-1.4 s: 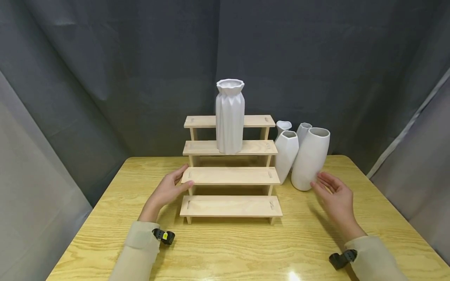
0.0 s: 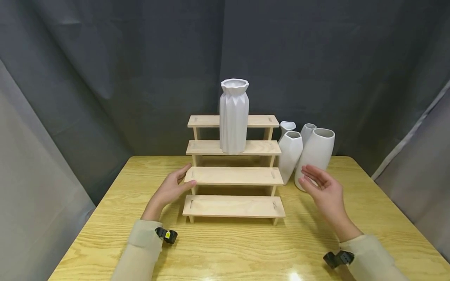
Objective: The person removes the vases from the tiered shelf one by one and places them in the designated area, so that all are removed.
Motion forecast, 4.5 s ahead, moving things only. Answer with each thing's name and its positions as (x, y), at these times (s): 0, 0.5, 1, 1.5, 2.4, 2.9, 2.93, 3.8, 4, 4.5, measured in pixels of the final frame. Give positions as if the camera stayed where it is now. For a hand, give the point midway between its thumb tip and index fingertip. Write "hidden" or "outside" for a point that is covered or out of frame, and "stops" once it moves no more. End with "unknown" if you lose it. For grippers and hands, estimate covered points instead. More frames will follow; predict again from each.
right hand: (307, 172) (300, 167) (288, 161) (279, 155) (265, 144) (260, 139) (260, 139) (251, 130) (248, 128) (243, 124)

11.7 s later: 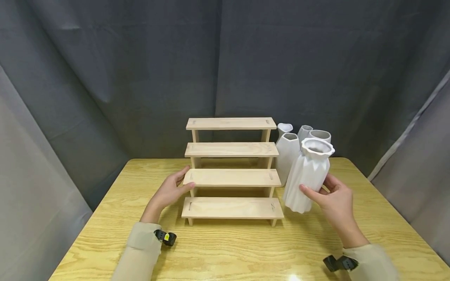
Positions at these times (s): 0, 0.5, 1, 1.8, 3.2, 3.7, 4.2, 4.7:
white ribbed vase with ruffled rim: (307, 176) (302, 176) (297, 176) (295, 177) stops
right hand: (312, 177) (307, 176) (301, 176) (299, 176) (297, 179) (297, 180) (297, 180) (302, 181)

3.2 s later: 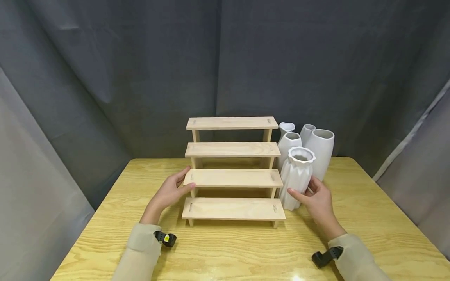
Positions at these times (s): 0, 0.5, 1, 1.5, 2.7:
left hand: (200, 173) (200, 173) (200, 173) (199, 174) (198, 182)
right hand: (299, 180) (299, 181) (299, 180) (304, 182) (311, 192)

